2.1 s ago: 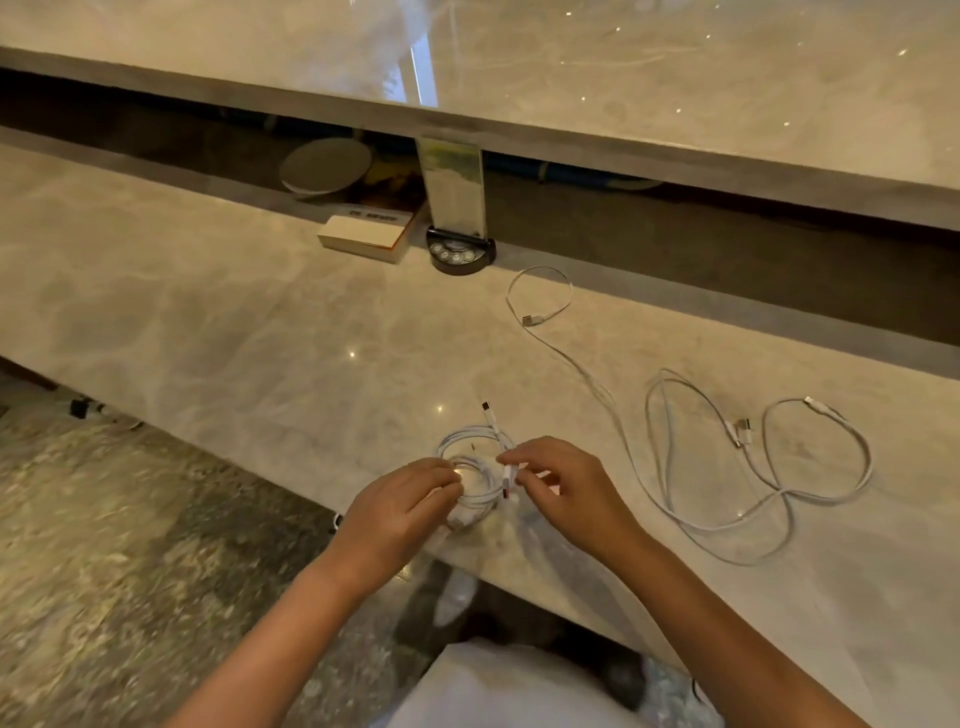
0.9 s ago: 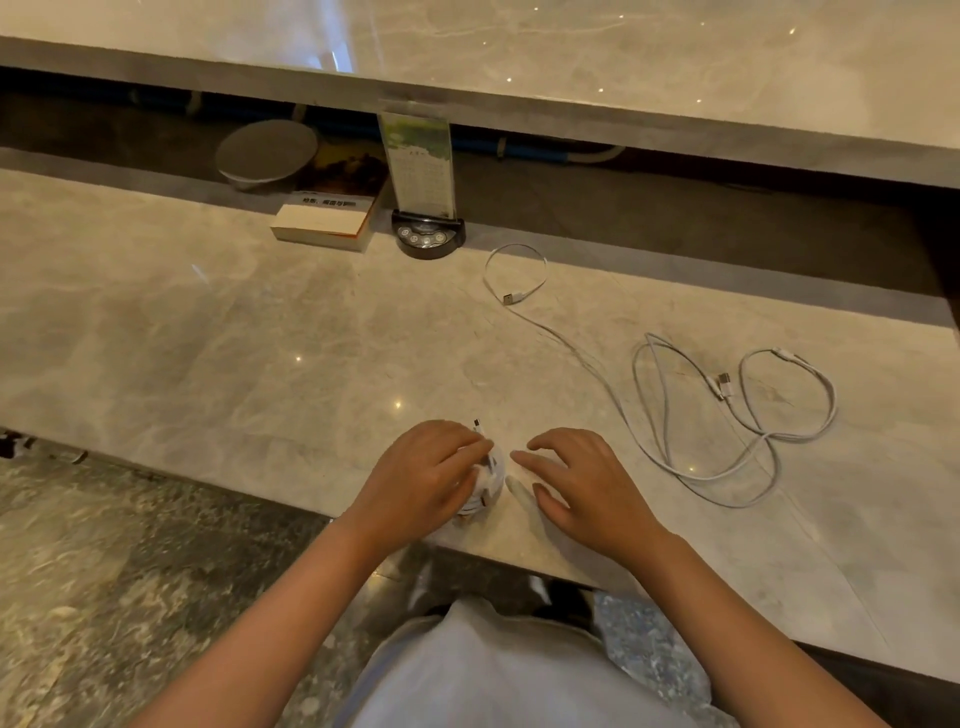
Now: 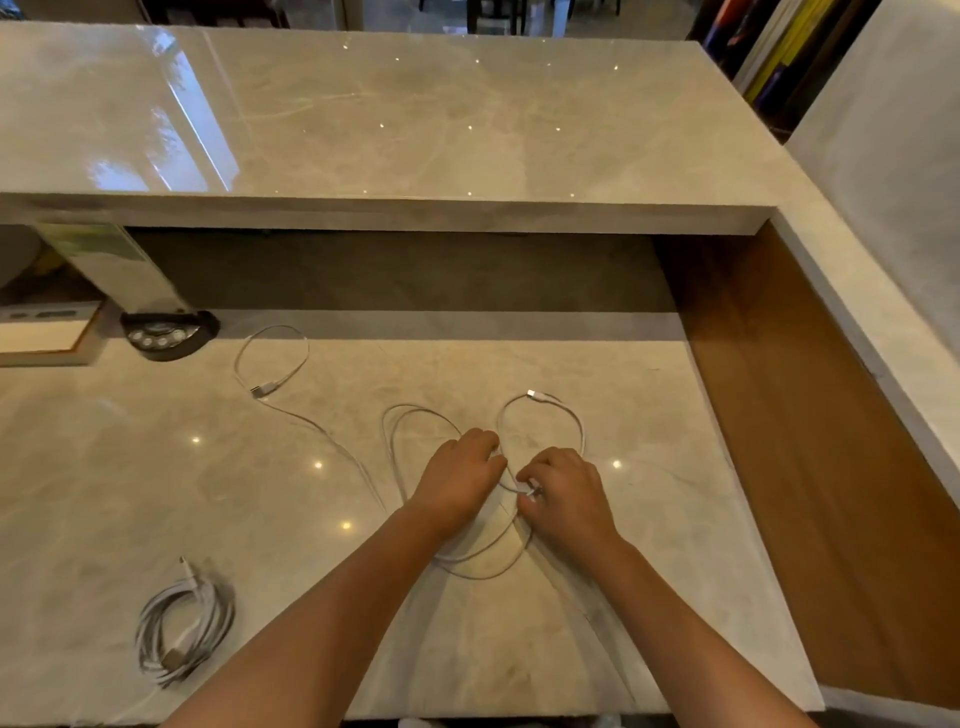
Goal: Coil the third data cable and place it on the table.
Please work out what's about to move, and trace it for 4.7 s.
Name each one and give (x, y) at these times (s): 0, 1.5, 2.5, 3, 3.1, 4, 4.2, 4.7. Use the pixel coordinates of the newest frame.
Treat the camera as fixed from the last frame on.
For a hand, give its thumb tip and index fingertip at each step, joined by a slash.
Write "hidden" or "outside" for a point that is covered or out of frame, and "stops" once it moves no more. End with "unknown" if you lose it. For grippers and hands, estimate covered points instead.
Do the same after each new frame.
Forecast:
white data cable: (495, 480) (467, 469) (462, 415) (448, 391) (450, 404) (443, 407) (452, 402) (456, 402)
left hand: (494, 476)/(491, 465) (445, 419)/(444, 442) (453, 384)/(473, 417) (424, 370)/(456, 377) (425, 373)/(454, 389) (413, 374)/(437, 365) (418, 374)/(446, 359) (426, 365)/(437, 387)
right hand: (524, 496)/(517, 479) (510, 282)/(506, 268) (451, 379)/(447, 382) (467, 387)/(465, 272) (477, 388)/(448, 288) (459, 384)/(456, 359) (474, 363)/(471, 347) (496, 355)/(491, 351)

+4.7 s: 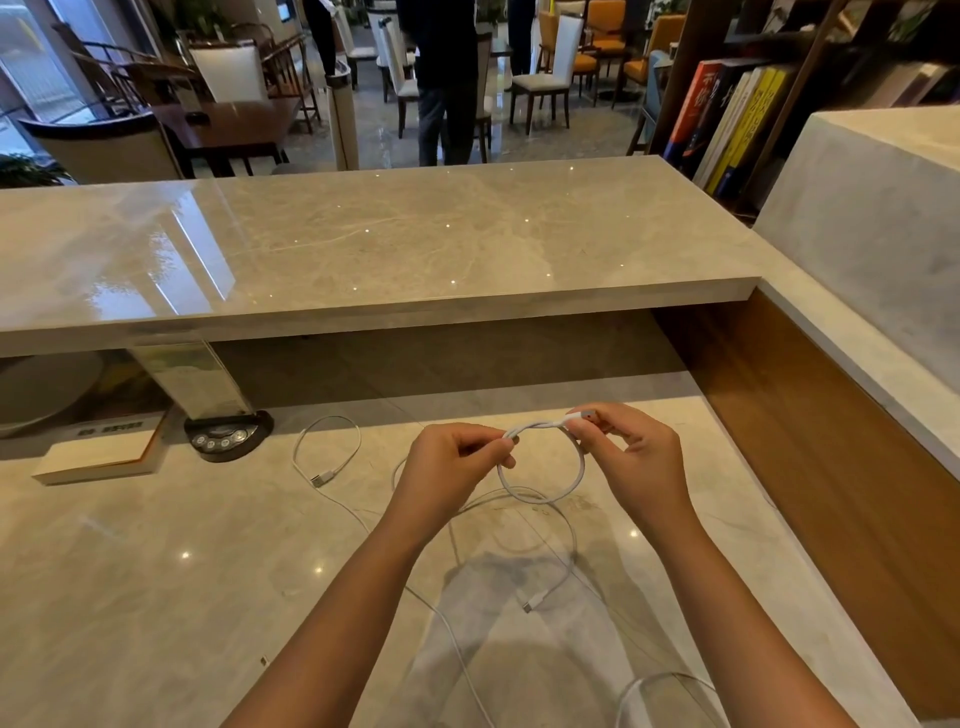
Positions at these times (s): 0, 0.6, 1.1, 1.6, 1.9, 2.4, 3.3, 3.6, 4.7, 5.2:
white data cable: (540, 464) (526, 423) (483, 412) (474, 424) (513, 444) (494, 451) (461, 420) (468, 427) (482, 461) (475, 444)
left hand: (510, 434)/(521, 452) (490, 412)/(516, 409) (447, 389)/(472, 383) (429, 400)/(451, 396) (462, 420)/(486, 424) (472, 435)/(494, 434) (427, 411)/(445, 405) (428, 412)/(448, 411) (472, 450)/(495, 443) (458, 440)/(481, 432)
right hand: (570, 419)/(566, 416) (570, 391)/(552, 378) (515, 474)/(502, 489) (603, 421)/(608, 434) (579, 370)/(584, 385) (506, 399)/(479, 401) (515, 485)/(505, 492) (567, 490)/(552, 496) (488, 445)/(477, 436) (474, 491)/(468, 429)

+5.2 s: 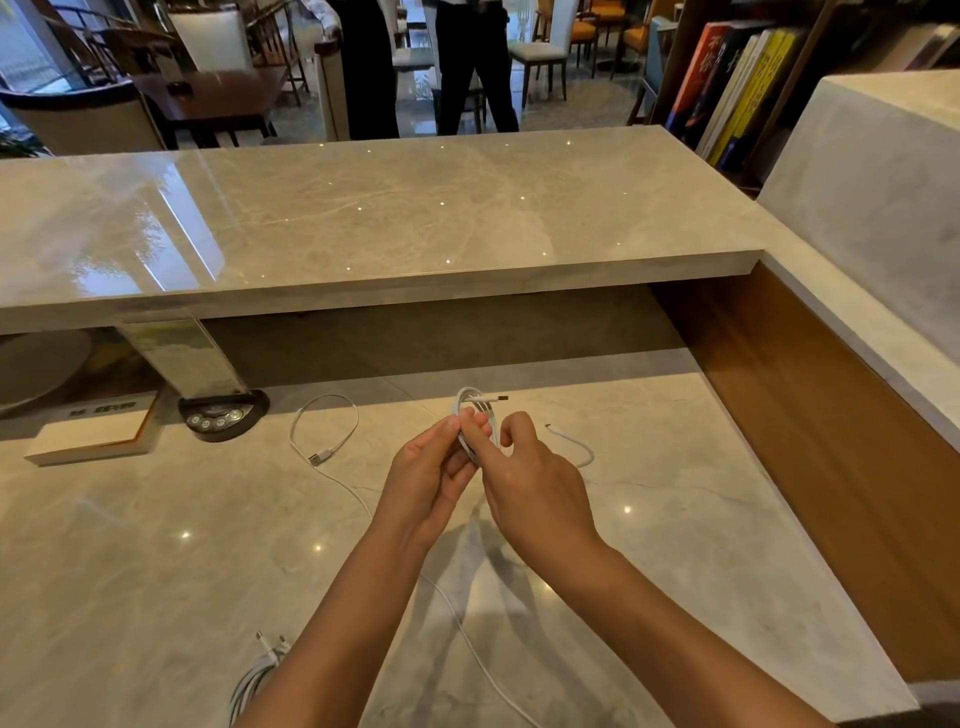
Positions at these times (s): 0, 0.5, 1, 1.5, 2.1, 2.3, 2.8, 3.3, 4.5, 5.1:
white data cable: (475, 420) (460, 409) (493, 437) (502, 444) (520, 450) (524, 440) (524, 463) (519, 471) (496, 456) (504, 461)
left hand: (457, 416)/(481, 408) (425, 403)/(443, 396) (455, 423)/(474, 421) (464, 426)/(483, 423) (477, 434)/(497, 433) (480, 425)/(500, 425) (484, 431)/(506, 446) (487, 441)/(504, 449) (469, 428)/(471, 416) (469, 447)/(492, 421)
right hand: (475, 467)/(468, 405) (532, 484)/(516, 493) (571, 433)/(576, 412) (524, 458)/(536, 420) (618, 381)/(620, 383) (637, 369)/(634, 365) (566, 429)/(547, 433) (521, 419)/(506, 413) (520, 441)/(516, 435) (533, 457)/(526, 455)

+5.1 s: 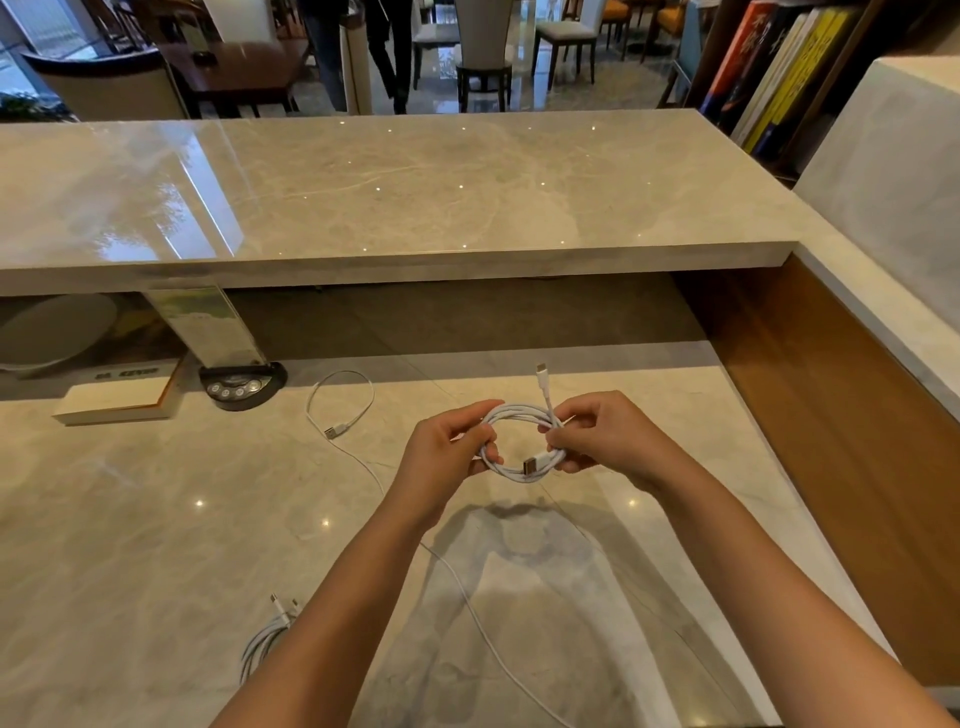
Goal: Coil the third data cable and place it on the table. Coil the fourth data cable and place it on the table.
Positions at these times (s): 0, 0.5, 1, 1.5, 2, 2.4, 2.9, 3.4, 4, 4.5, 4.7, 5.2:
white data cable: (521, 441) (522, 449) (512, 465) (346, 578) (268, 674) (284, 659) stops
thin white data cable: (357, 458) (357, 458) (357, 458) (357, 458) (357, 458) (357, 458) (357, 458) (357, 458) (406, 540) (488, 454) stops
left hand: (485, 427)/(509, 403) (491, 450)/(506, 419) (486, 496)/(487, 483) (325, 630)/(324, 607) outside/(249, 698) (260, 725)/(271, 673) (277, 673)/(287, 622) outside/(546, 707) (568, 669)/(561, 659) (503, 519)/(513, 522) (497, 527)/(511, 533) (483, 459)/(503, 451)
right hand: (549, 440)/(541, 438) (542, 441)/(540, 439) (525, 448)/(523, 449) (405, 564)/(376, 557) (324, 668)/(310, 655) (346, 673)/(326, 653) (370, 653)/(356, 630) outside/(613, 723) (605, 666)/(599, 664) (679, 626)/(661, 623) (667, 595)/(649, 589) (543, 522)/(535, 535)

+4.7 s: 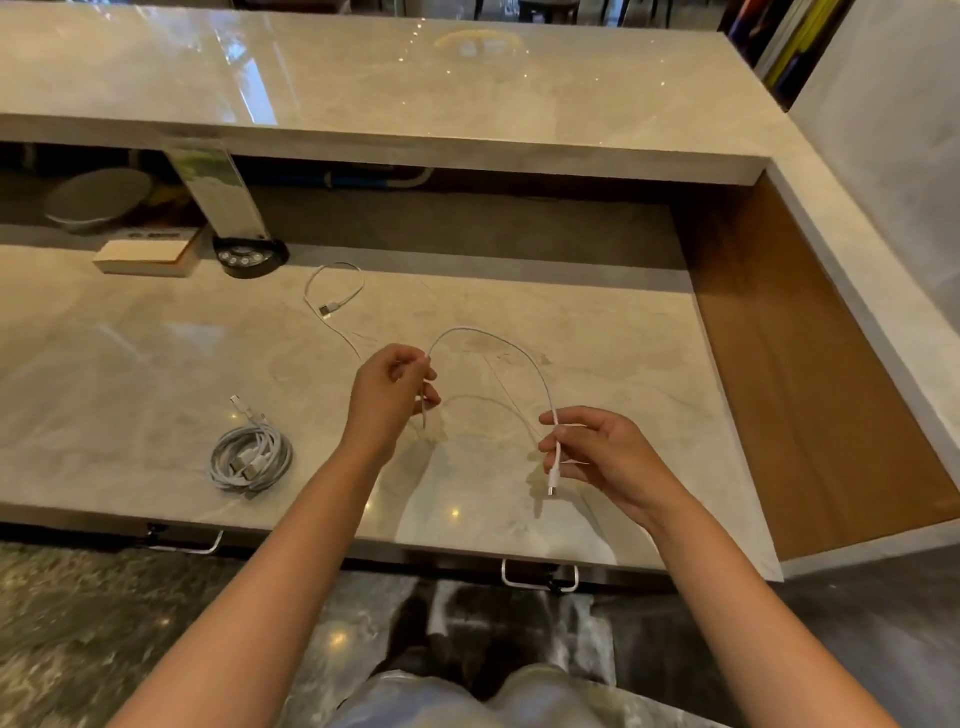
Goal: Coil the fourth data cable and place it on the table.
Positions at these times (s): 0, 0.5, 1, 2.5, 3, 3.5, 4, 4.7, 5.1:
thin white data cable: (442, 338) (444, 339) (480, 325) (481, 300) (470, 318) (473, 327) (487, 329) (486, 340) (483, 322)
left hand: (422, 359)/(431, 363) (422, 307)/(440, 303) (368, 339)/(373, 345) (382, 233)/(403, 216) (450, 282)/(465, 283) (444, 265)/(463, 266) (445, 273)/(461, 270) (448, 286)/(470, 293) (441, 275)/(458, 274)
right hand: (554, 431)/(539, 423) (460, 359)/(449, 366) (570, 258)/(557, 255) (540, 280)/(527, 283) (447, 277)/(450, 285) (462, 264)/(458, 253) (475, 270)/(475, 259) (499, 279)/(482, 277) (519, 260)/(491, 260)

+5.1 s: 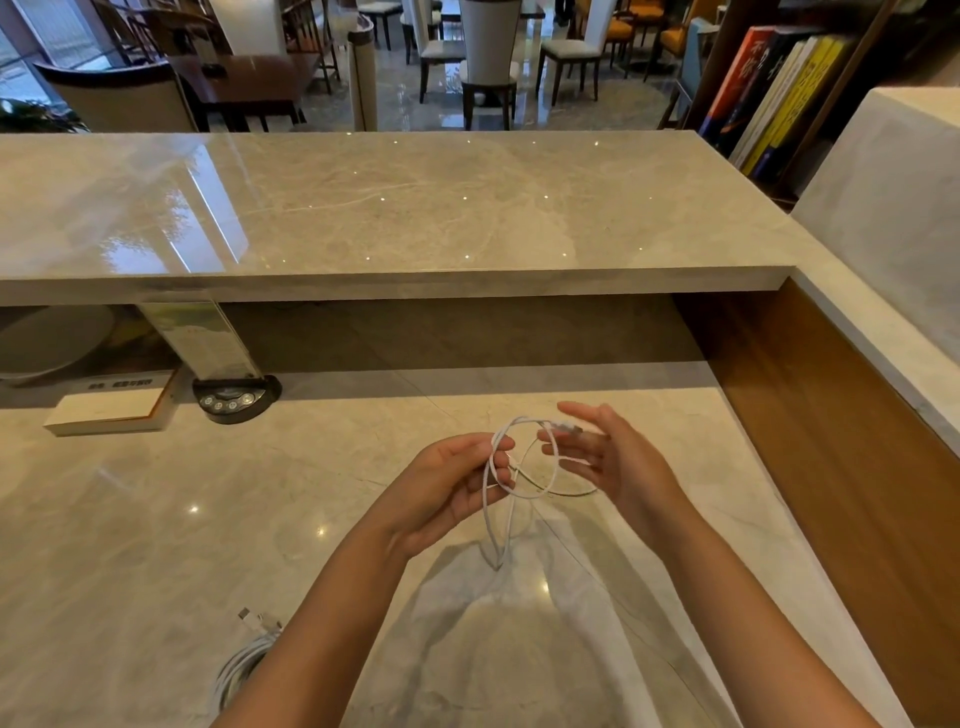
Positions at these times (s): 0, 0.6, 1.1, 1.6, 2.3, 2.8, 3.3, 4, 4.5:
thin white data cable: (523, 462) (471, 432) (472, 445) (487, 451) (476, 433) (442, 430) (493, 463) (475, 414) (467, 423)
left hand: (495, 447)/(517, 447) (435, 405)/(456, 403) (437, 412)/(455, 420) (449, 436)/(470, 442) (456, 425)/(477, 419) (417, 413)/(428, 407) (474, 451)/(491, 452) (452, 419)/(469, 406) (439, 419)/(449, 407)
right hand: (578, 416)/(544, 415) (570, 501)/(558, 513) (587, 456)/(618, 479) (562, 397)/(534, 405) (476, 471)/(477, 461) (572, 493)/(568, 511) (544, 393)/(525, 408) (491, 485)/(474, 440) (604, 491)/(602, 500)

